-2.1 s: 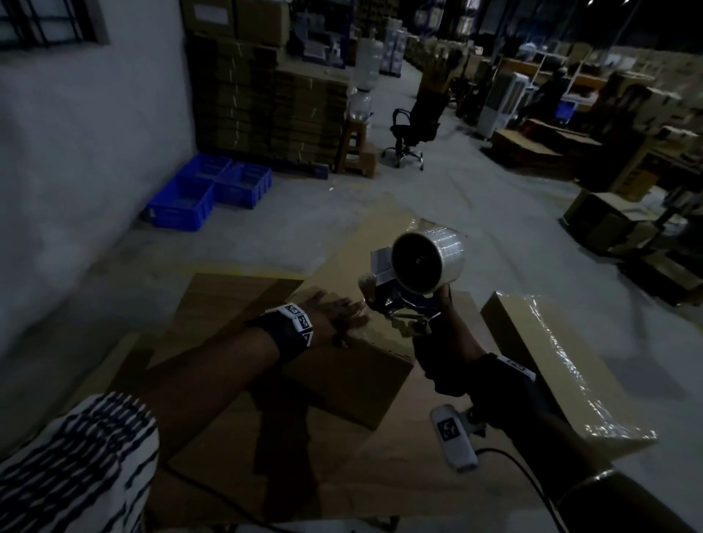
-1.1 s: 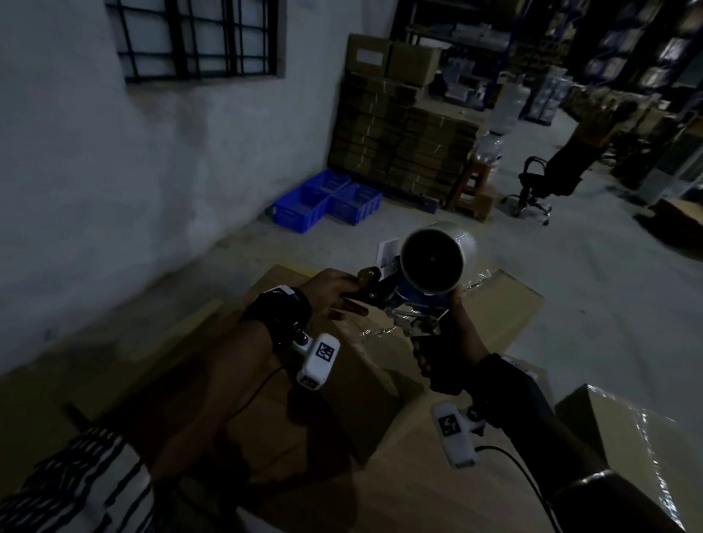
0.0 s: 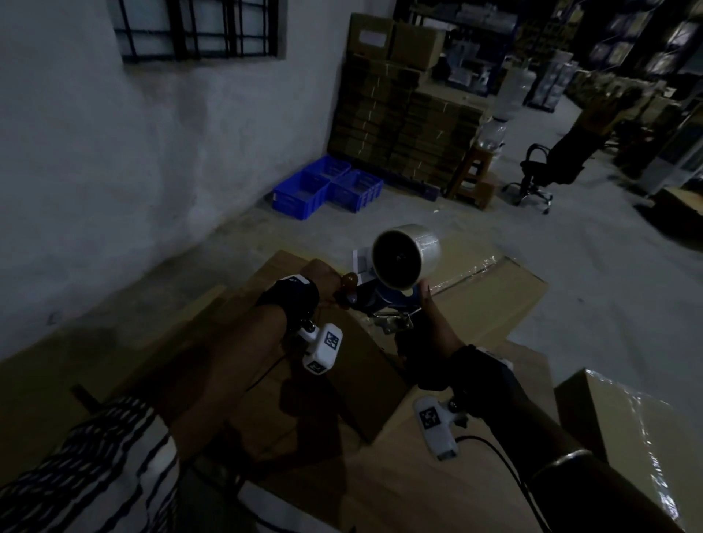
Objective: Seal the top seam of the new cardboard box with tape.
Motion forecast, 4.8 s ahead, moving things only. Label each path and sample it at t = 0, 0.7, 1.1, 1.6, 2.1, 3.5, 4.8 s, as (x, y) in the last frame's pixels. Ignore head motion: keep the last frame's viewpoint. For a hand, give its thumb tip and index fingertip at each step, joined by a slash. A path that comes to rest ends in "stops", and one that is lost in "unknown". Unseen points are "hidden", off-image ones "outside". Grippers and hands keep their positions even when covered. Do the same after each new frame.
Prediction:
tape dispenser with clear tape roll: (395, 285) (378, 285) (366, 280) (359, 279) (363, 281) (404, 318) (400, 313)
long brown cardboard box: (428, 316) (428, 316) (428, 316) (428, 316) (428, 316) (411, 315) (410, 312)
left hand: (340, 284)/(339, 293) (327, 275)/(320, 287) (314, 274)/(307, 281) (314, 277)/(311, 275) (312, 282)/(310, 284) (331, 282)/(323, 291) (345, 297)/(357, 290)
right hand: (418, 283)/(376, 308) (404, 284)/(368, 303) (390, 276)/(387, 329) (382, 270)/(366, 312) (382, 272)/(356, 296) (420, 312)/(407, 369) (419, 303)/(401, 358)

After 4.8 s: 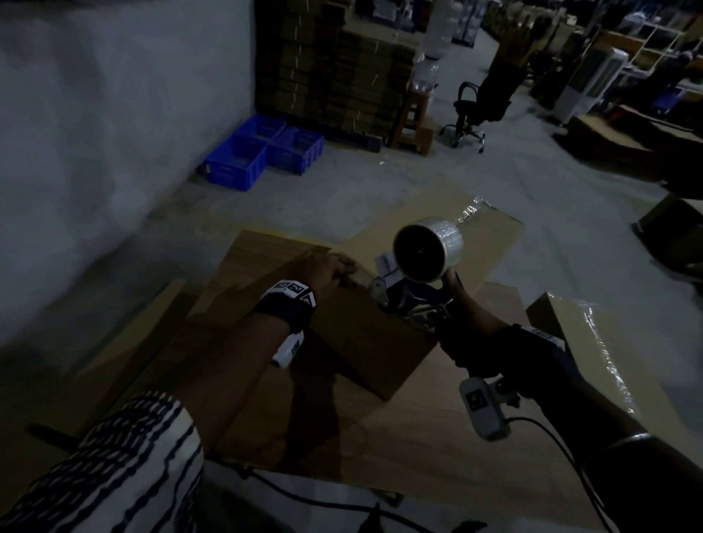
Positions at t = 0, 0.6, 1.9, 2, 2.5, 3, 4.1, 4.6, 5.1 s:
tape dispenser with clear tape roll: (417, 281) (433, 284) (452, 301) (452, 300) (457, 311) (458, 327) (475, 344) (482, 362) (477, 362)
long brown cardboard box: (406, 275) (408, 266) (415, 266) (414, 266) (416, 265) (419, 262) (428, 264) (436, 264) (440, 261)
left hand: (344, 272)/(354, 263) (338, 263)/(352, 254) (382, 299)/(390, 288) (380, 298)/(390, 289) (380, 290)/(393, 283) (397, 304)/(407, 288) (402, 293)/(413, 285) (412, 300)/(415, 287) (430, 316)/(432, 320)
right hand: (440, 269)/(424, 325) (463, 275)/(454, 332) (482, 292)/(466, 359) (482, 291)/(469, 359) (491, 303)/(471, 351) (488, 321)/(457, 358) (506, 344)/(469, 385) (514, 365)/(481, 399) (510, 373)/(474, 393)

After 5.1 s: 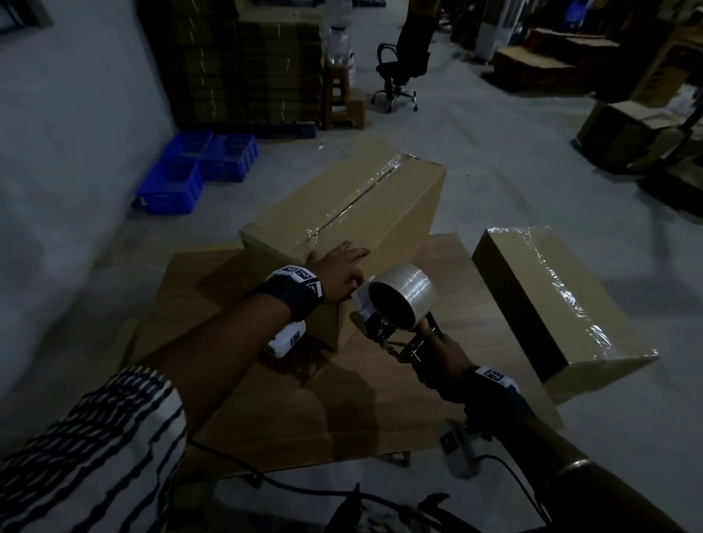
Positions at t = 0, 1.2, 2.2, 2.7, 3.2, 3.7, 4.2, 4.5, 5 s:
tape dispenser with clear tape roll: (394, 316) (430, 289) (410, 270) (335, 284) (377, 247) (498, 166) (536, 156) (537, 152) (505, 159)
long brown cardboard box: (347, 231) (348, 234) (356, 244) (357, 289) (345, 303) (337, 293) stops
left hand: (351, 285)/(357, 288) (349, 286)/(365, 277) (328, 301)/(328, 267) (247, 343)/(261, 308) (296, 244)/(302, 252) (426, 153)/(432, 167) (452, 167)/(460, 166) (450, 171)/(459, 174) (445, 170)/(443, 181)
right hand: (416, 317)/(405, 345) (455, 284)/(431, 308) (435, 264)/(396, 294) (359, 274)/(333, 331) (402, 238)/(403, 300) (520, 150)/(486, 196) (575, 141)/(511, 193) (575, 142)/(530, 192) (534, 147)/(489, 184)

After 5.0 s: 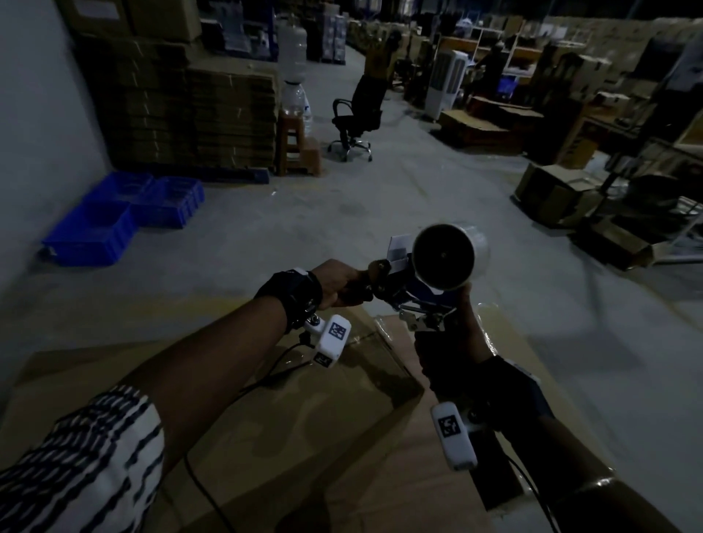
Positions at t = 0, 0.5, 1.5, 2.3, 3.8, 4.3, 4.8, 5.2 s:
tape dispenser with clear tape roll: (433, 288) (413, 295) (401, 297) (399, 300) (412, 324) (433, 352) (429, 349) (419, 333)
left hand: (371, 277)/(369, 288) (355, 266)/(351, 275) (351, 278)/(341, 283) (353, 270)/(334, 269) (352, 298)/(357, 297) (353, 299)/(362, 298) (373, 332)/(380, 329) (363, 314)/(371, 316)
right hand: (466, 279)/(415, 316) (440, 283)/(393, 316) (427, 290)/(404, 317) (421, 297)/(409, 309) (440, 326)/(416, 365) (456, 350)/(450, 390) (449, 348)/(422, 384) (444, 330)/(439, 384)

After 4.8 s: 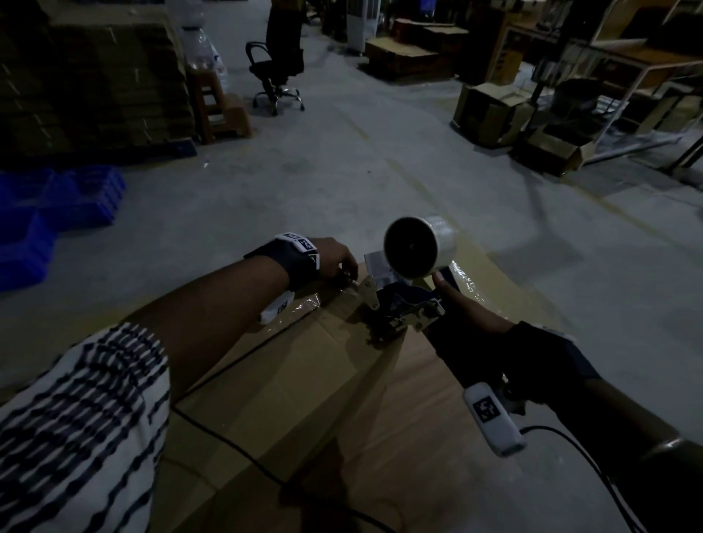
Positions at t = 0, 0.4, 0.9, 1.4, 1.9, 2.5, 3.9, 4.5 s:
tape dispenser with clear tape roll: (408, 284) (395, 271) (426, 296) (416, 283) (426, 299) (409, 294) (417, 313) (415, 309)
long brown cardboard box: (231, 390) (227, 382) (220, 382) (214, 379) (216, 369) (212, 374) (209, 366) (215, 372)
left hand: (349, 281)/(355, 277) (335, 267)/(343, 266) (348, 271)/(357, 264) (348, 274)/(358, 269) (341, 270)/(345, 266) (351, 271)/(356, 271) (372, 295)/(366, 291) (368, 295)/(366, 290)
right hand: (427, 277)/(407, 318) (419, 261)/(424, 314) (451, 284)/(433, 309) (444, 269)/(447, 332) (453, 287)/(438, 353) (433, 282)/(402, 339) (442, 310)/(413, 356) (439, 303)/(432, 344)

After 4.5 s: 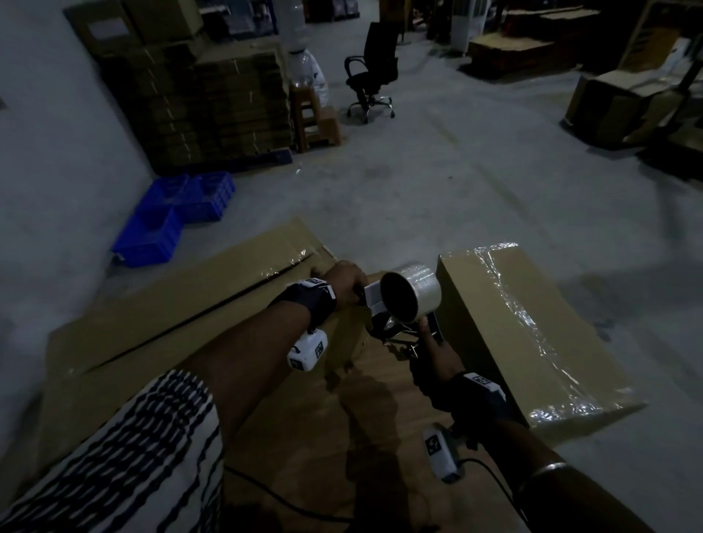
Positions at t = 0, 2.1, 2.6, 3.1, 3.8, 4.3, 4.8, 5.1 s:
tape dispenser with clear tape roll: (401, 318) (420, 371) (425, 363) stops
long brown cardboard box: (209, 343) (176, 362) (145, 372) (124, 385) (117, 383) (130, 377) (135, 378) (140, 372)
left hand: (362, 298)/(363, 293) (339, 342)/(342, 335) (311, 362)/(317, 363) (301, 382)/(292, 311) (268, 331)/(287, 315) (286, 338)/(288, 298) (262, 317)/(280, 295) (274, 319)/(269, 270)
right hand: (420, 314)/(415, 356) (430, 381)/(443, 382) (357, 374)/(356, 376) (302, 388)/(308, 374) (298, 393)/(312, 380) (281, 382)/(296, 360) (283, 360)/(290, 345) (292, 345)/(288, 331)

